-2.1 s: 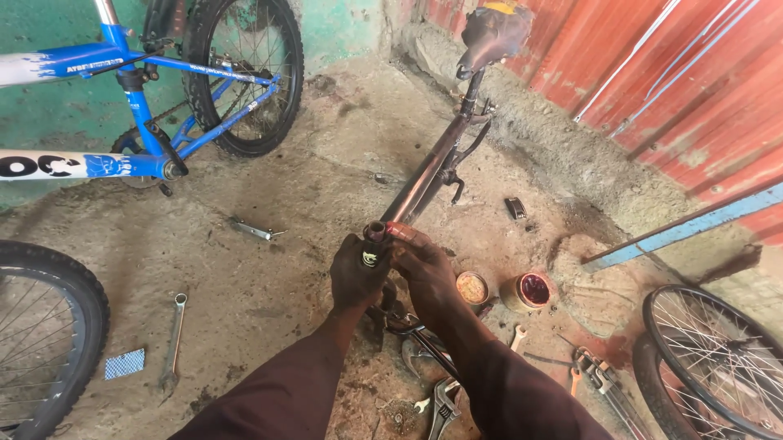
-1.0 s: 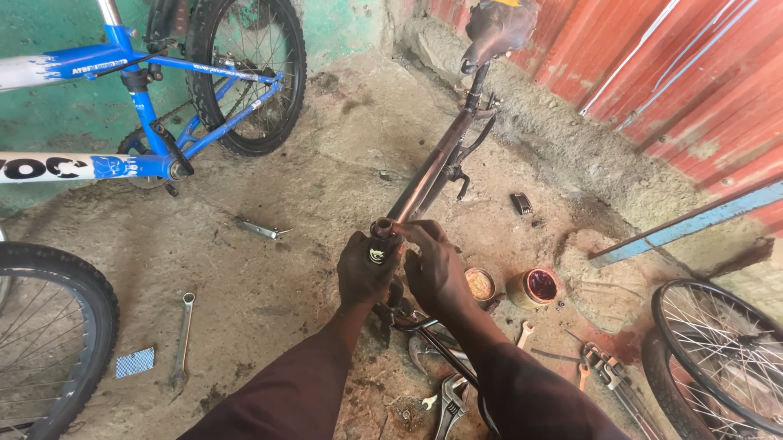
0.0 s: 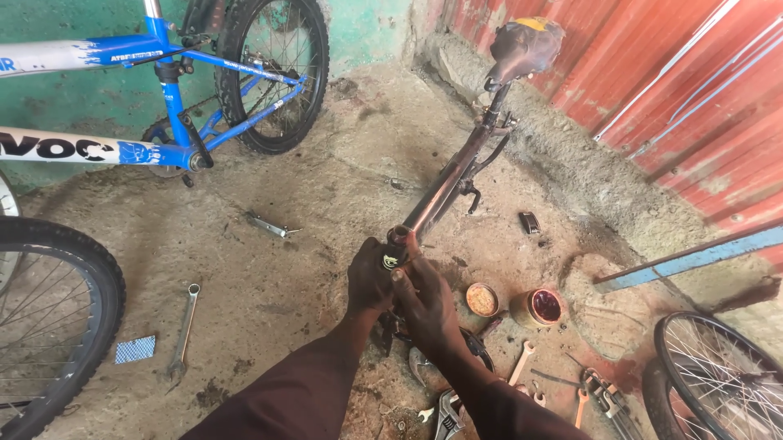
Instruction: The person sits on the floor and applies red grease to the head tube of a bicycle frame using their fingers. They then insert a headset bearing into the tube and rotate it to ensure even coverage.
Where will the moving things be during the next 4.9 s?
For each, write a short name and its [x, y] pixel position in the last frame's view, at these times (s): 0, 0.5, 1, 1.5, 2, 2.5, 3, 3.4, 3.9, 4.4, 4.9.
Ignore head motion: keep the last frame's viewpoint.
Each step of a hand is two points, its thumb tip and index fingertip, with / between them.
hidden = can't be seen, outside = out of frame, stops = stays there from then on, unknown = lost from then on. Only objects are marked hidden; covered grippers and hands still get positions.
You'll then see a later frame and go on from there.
dark brown bicycle frame with saddle: [449, 180] [448, 180] [454, 185] [465, 181] [458, 185] [453, 185] [453, 182] [454, 182] [454, 180] [445, 176] [444, 181]
small tub of red grease: [541, 308] [541, 308] [541, 308] [541, 308] [489, 277] [453, 285] stops
left hand: [415, 264]/[393, 262] [417, 260]/[394, 264] [417, 263]/[387, 258] [411, 264]/[398, 243] [409, 261]/[397, 242] [423, 256]/[396, 247] [425, 253]/[398, 247] [425, 255]/[400, 251] [419, 260]/[407, 253] [420, 262]/[410, 258] [419, 275]/[412, 260]
right hand: [404, 271]/[411, 236] [388, 285]/[407, 240] [472, 286]/[481, 281] [532, 337]/[555, 305] [474, 286]/[491, 273] [449, 313]/[448, 286] [447, 308]/[448, 287] [450, 312]/[450, 291] [455, 274]/[462, 257] [451, 274]/[443, 245] [402, 275]/[399, 246]

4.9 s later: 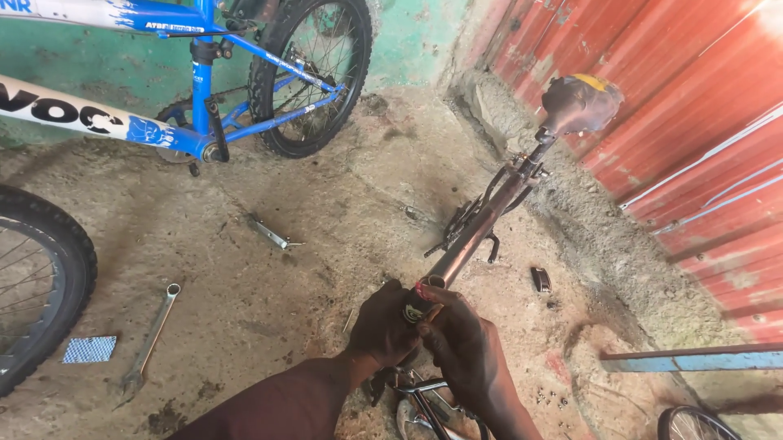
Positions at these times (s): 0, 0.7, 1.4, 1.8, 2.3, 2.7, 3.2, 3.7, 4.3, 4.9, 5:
right hand: [420, 328]/[420, 293] [411, 340]/[427, 283] [440, 324]/[434, 279] [410, 326]/[427, 271] [403, 326]/[424, 267] [394, 328]/[420, 271] [387, 338]/[424, 271] [472, 300]/[461, 281] [458, 286]/[448, 284] [452, 290]/[438, 275] [452, 293]/[438, 281]

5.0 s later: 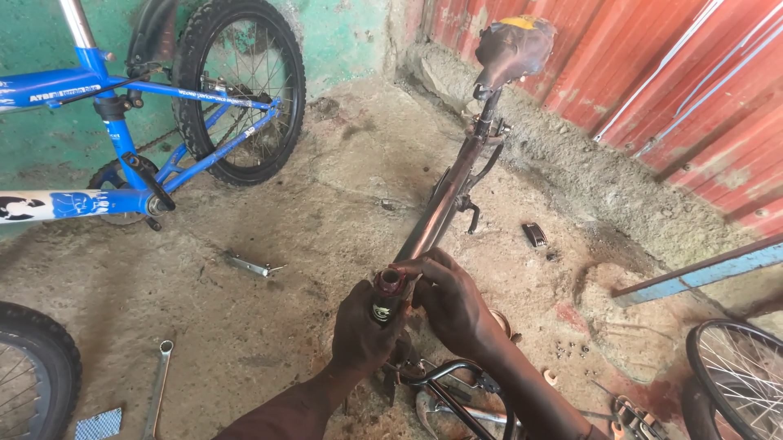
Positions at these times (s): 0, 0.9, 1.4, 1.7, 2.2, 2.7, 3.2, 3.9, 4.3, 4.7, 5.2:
right hand: [412, 282]/[394, 274] [422, 280]/[386, 266] [401, 273]/[374, 271] [416, 251]/[392, 268] [436, 282]/[395, 275] [377, 350]/[382, 306] [364, 321]/[388, 272] [338, 331]/[375, 282] [404, 329]/[425, 285] [495, 285]/[512, 266] [458, 345]/[460, 323]

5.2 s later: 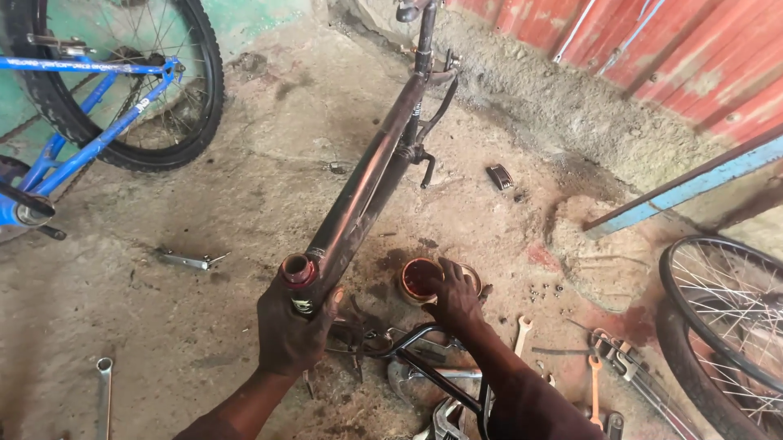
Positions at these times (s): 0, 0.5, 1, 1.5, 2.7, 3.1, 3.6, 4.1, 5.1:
metal headset bearing ring: hidden hidden hidden [254, 277] [306, 256] [320, 273] [312, 275] stops
left hand: [338, 296]/[322, 267] [343, 293]/[329, 270] [353, 303]/[340, 272] [256, 290]/[258, 257] [302, 281]/[299, 271] [306, 297]/[305, 275] [363, 306]/[330, 262] [343, 308]/[333, 280] [344, 318]/[339, 282]
right hand: [426, 307]/[425, 284] [412, 303]/[427, 273] [347, 321]/[371, 269] [347, 319]/[373, 273] [351, 321]/[369, 279] [350, 322]/[364, 278] [348, 318]/[374, 266] [321, 317]/[337, 255] [307, 345]/[312, 290]

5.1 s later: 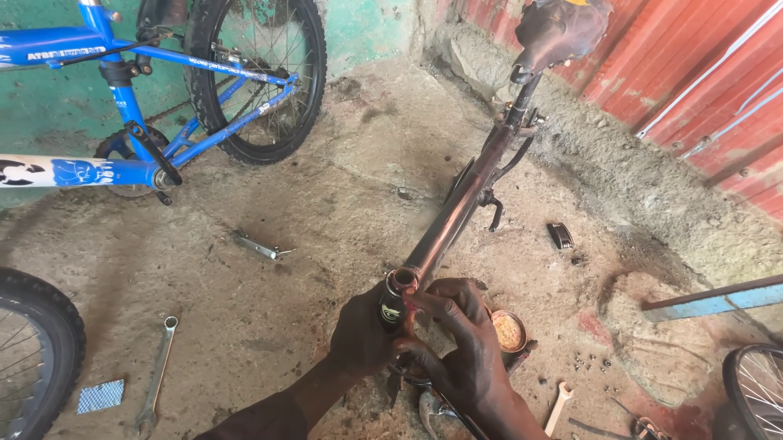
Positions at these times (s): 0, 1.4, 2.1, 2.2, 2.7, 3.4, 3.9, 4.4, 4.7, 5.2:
left hand: [412, 336]/[413, 301] [418, 325]/[411, 311] [426, 347]/[414, 319] [411, 336]/[421, 303] [414, 328]/[410, 312] [413, 333]/[413, 313] [413, 338]/[414, 313] [422, 345]/[414, 315] [417, 329]/[408, 316] [421, 327]/[412, 315]
right hand: [392, 350]/[405, 301] [405, 321]/[410, 278] [390, 346]/[399, 293] [387, 345]/[394, 292] [390, 370]/[398, 311] [386, 370]/[393, 311] [375, 332]/[387, 277] [372, 352]/[394, 287] [397, 374]/[380, 308] [458, 266]/[400, 277]

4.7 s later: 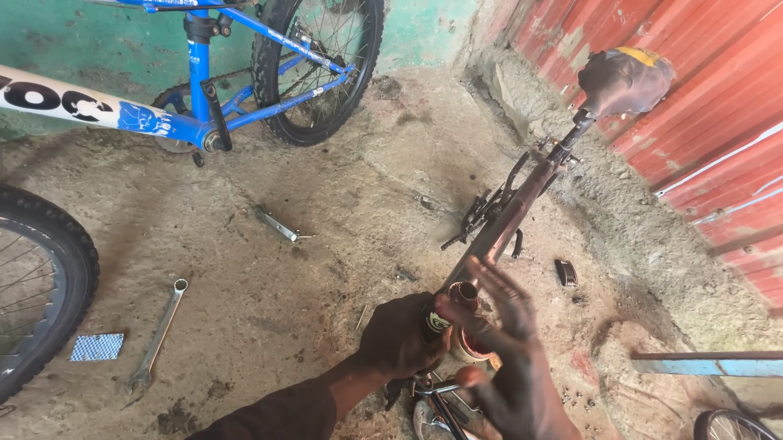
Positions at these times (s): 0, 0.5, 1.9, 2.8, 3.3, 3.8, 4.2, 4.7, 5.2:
right hand: [467, 372]/[435, 307] [534, 281]/[453, 281] [562, 285]/[454, 291] [535, 356]/[483, 277] [485, 379]/[470, 290] [533, 341]/[468, 281] [482, 395]/[468, 305] [487, 380]/[482, 312] [435, 384]/[469, 306]

